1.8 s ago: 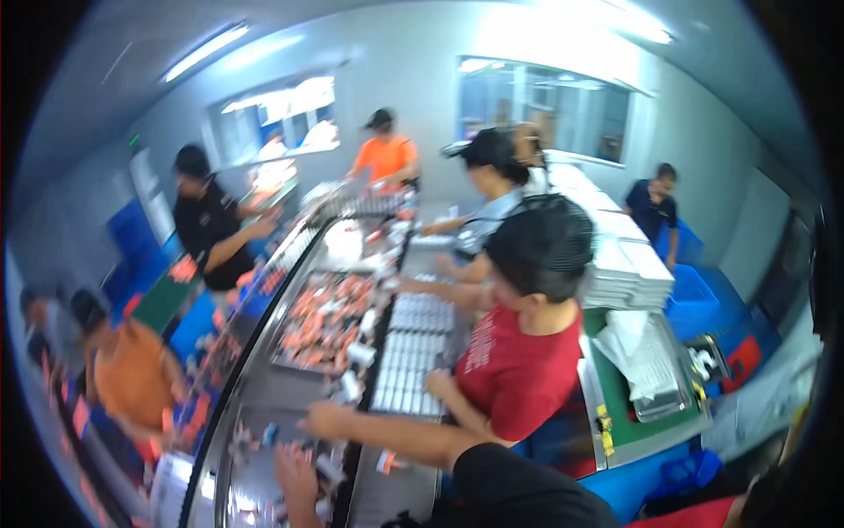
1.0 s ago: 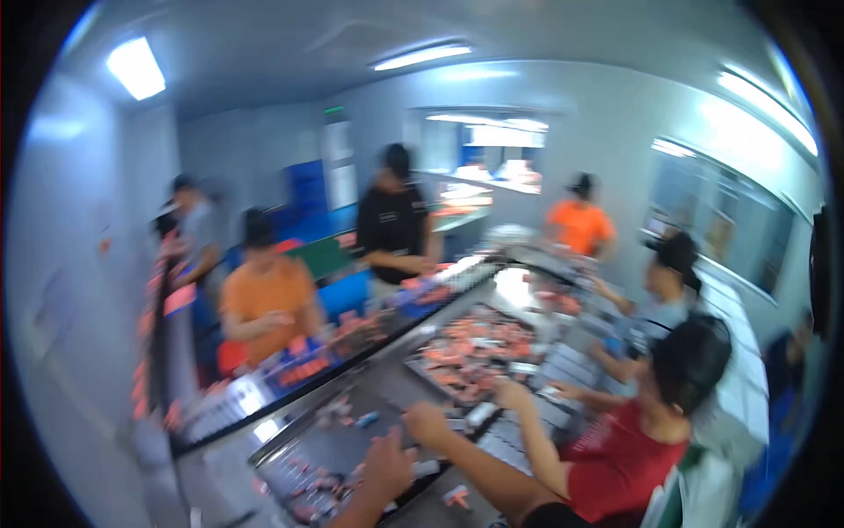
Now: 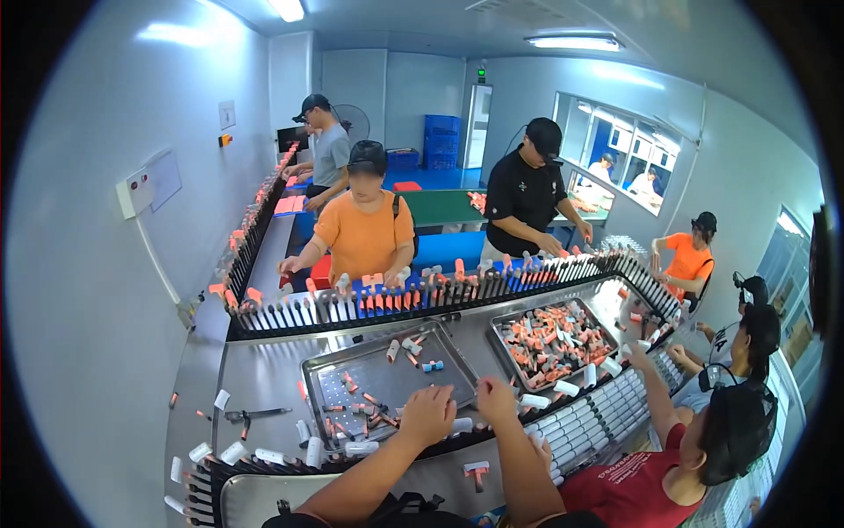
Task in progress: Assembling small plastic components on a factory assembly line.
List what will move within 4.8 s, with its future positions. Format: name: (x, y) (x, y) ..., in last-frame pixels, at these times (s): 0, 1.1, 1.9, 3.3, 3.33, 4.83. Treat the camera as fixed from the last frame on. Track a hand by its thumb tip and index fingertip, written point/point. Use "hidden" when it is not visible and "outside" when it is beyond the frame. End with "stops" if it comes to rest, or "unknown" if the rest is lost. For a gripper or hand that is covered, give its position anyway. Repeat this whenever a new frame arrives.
left hand: (448, 406)/(444, 388) (461, 407)/(444, 378) (446, 406)/(443, 390) (451, 401)/(449, 390) (442, 403)/(439, 394) (516, 382)/(520, 360)
right hand: (482, 381)/(481, 383) (492, 382)/(491, 385) (484, 390)/(485, 390) (496, 364)/(496, 369) (496, 357)/(496, 362) outside

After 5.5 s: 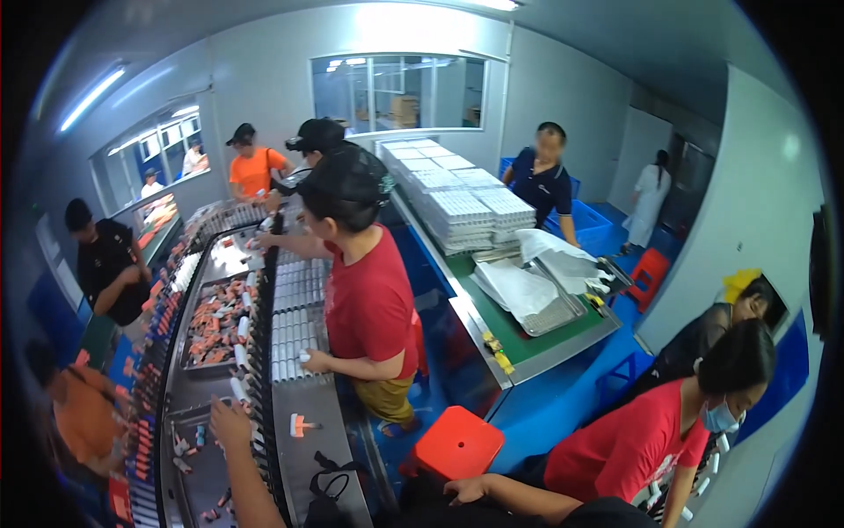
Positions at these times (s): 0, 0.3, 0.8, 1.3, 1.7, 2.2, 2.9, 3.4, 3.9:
left hand: (233, 402)/(210, 397) (238, 406)/(216, 399) (227, 391)/(204, 385) (236, 404)/(217, 402) (227, 409)/(204, 402) (218, 400)/(195, 382) (266, 449)/(227, 441) (232, 483)/(211, 484) (229, 470)/(214, 471)
right hand: (447, 506)/(444, 497) (450, 499)/(447, 491) (450, 500)/(450, 495) (449, 498)/(449, 492) (447, 492)/(449, 489) (430, 475)/(431, 475) (357, 465)/(356, 463) (214, 456)/(198, 440) (206, 438)/(205, 435)

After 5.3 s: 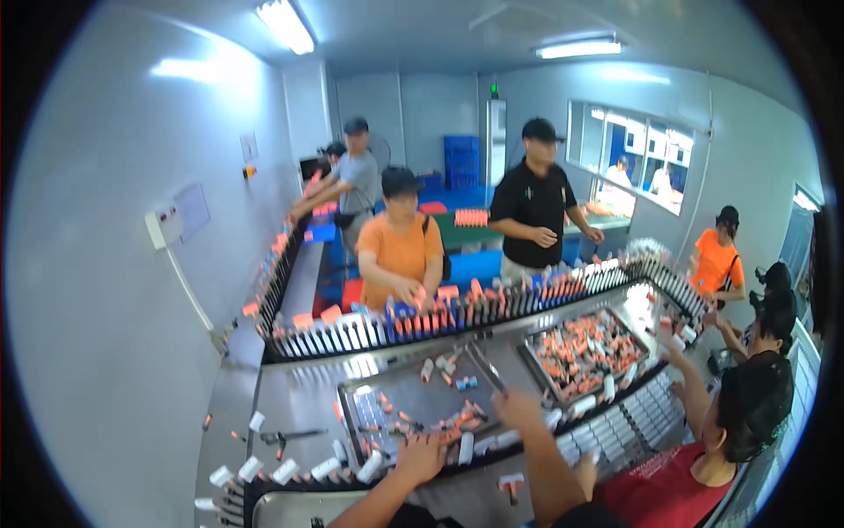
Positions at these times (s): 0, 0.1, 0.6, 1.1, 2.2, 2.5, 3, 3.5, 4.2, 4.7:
left hand: (445, 449)/(437, 433) (436, 442)/(429, 428) (471, 432)/(466, 417) (472, 444)/(465, 430) (432, 431)/(431, 417) (412, 426)/(405, 414) (449, 424)/(448, 412) (460, 434)/(461, 420) (443, 417)/(441, 398) (437, 419)/(441, 410)
right hand: (492, 396)/(503, 396) (470, 422)/(482, 415) (492, 411)/(499, 406) (488, 415)/(495, 410) (483, 417)/(490, 422) (472, 407)/(477, 414) (473, 406)/(478, 411) (489, 402)/(491, 408) (492, 402)/(496, 408) (479, 391)/(482, 397)

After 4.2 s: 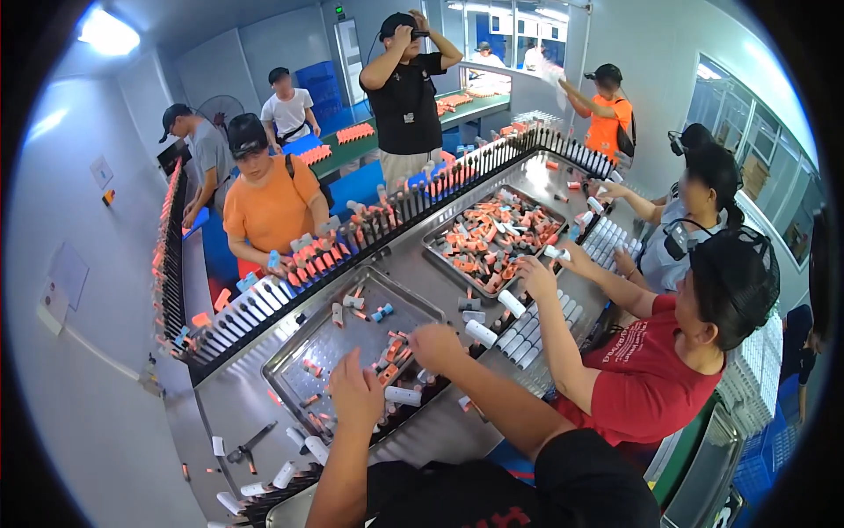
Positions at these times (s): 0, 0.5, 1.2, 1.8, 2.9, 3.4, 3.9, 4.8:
left hand: (364, 370)/(352, 351) (361, 373)/(362, 360) (394, 368)/(382, 347) (382, 380)/(375, 364) (394, 373)/(387, 361) (390, 380)/(381, 369) (387, 389)/(377, 382) (403, 372)/(389, 358)
right hand: (410, 331)/(418, 334) (392, 324)/(398, 328) (423, 321)/(430, 315) (400, 332)/(403, 330) (414, 354)/(416, 353) (412, 330)/(405, 325) (425, 324)/(420, 323) (440, 315)/(435, 310)

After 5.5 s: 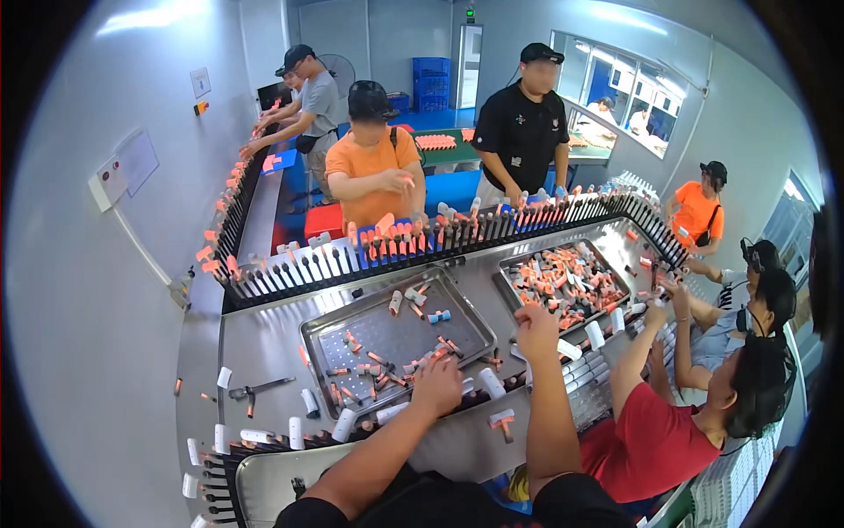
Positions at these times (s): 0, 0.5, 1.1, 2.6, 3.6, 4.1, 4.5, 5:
left hand: (455, 373)/(454, 358) (477, 368)/(475, 354) (494, 357)/(493, 340) (433, 323)/(436, 307) (442, 378)/(439, 369) (466, 370)/(464, 354) (488, 375)/(487, 351) (467, 373)/(460, 367)
right hand: (522, 322)/(519, 318) (536, 331)/(532, 329) (539, 335)/(533, 329) (463, 321)/(468, 316) (484, 351)/(484, 344) (467, 346)/(466, 340) (510, 335)/(511, 337) (540, 313)/(537, 314)

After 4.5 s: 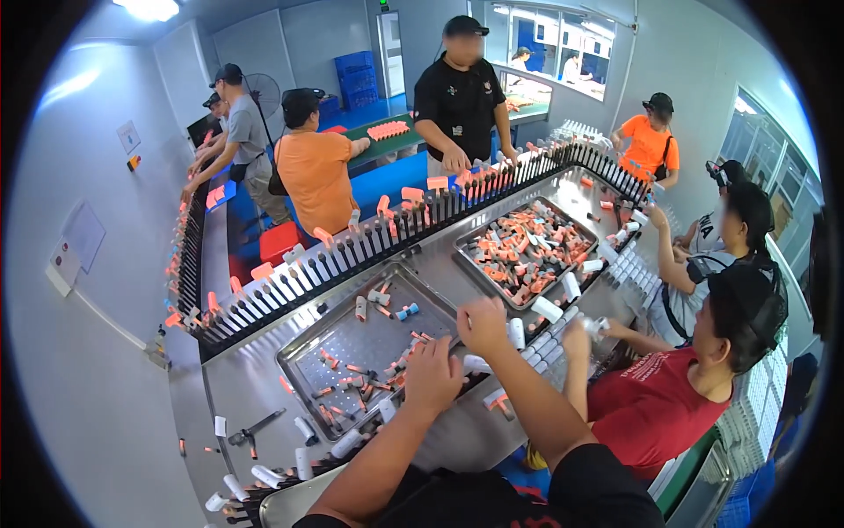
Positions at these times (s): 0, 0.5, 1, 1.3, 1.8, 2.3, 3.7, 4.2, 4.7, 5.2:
left hand: (453, 362)/(444, 338) (433, 364)/(425, 360) (451, 367)/(441, 353) (442, 366)/(425, 350) (435, 362)/(414, 345) (443, 348)/(424, 323) unknown
right hand: (462, 315)/(464, 317) (488, 283)/(485, 284) (477, 304)/(480, 305) (459, 306)/(462, 306) (459, 317)/(463, 318) (446, 330)/(451, 332) (424, 338)/(425, 343) (412, 363)/(414, 360) (407, 350)/(413, 352) (384, 380)/(390, 379)

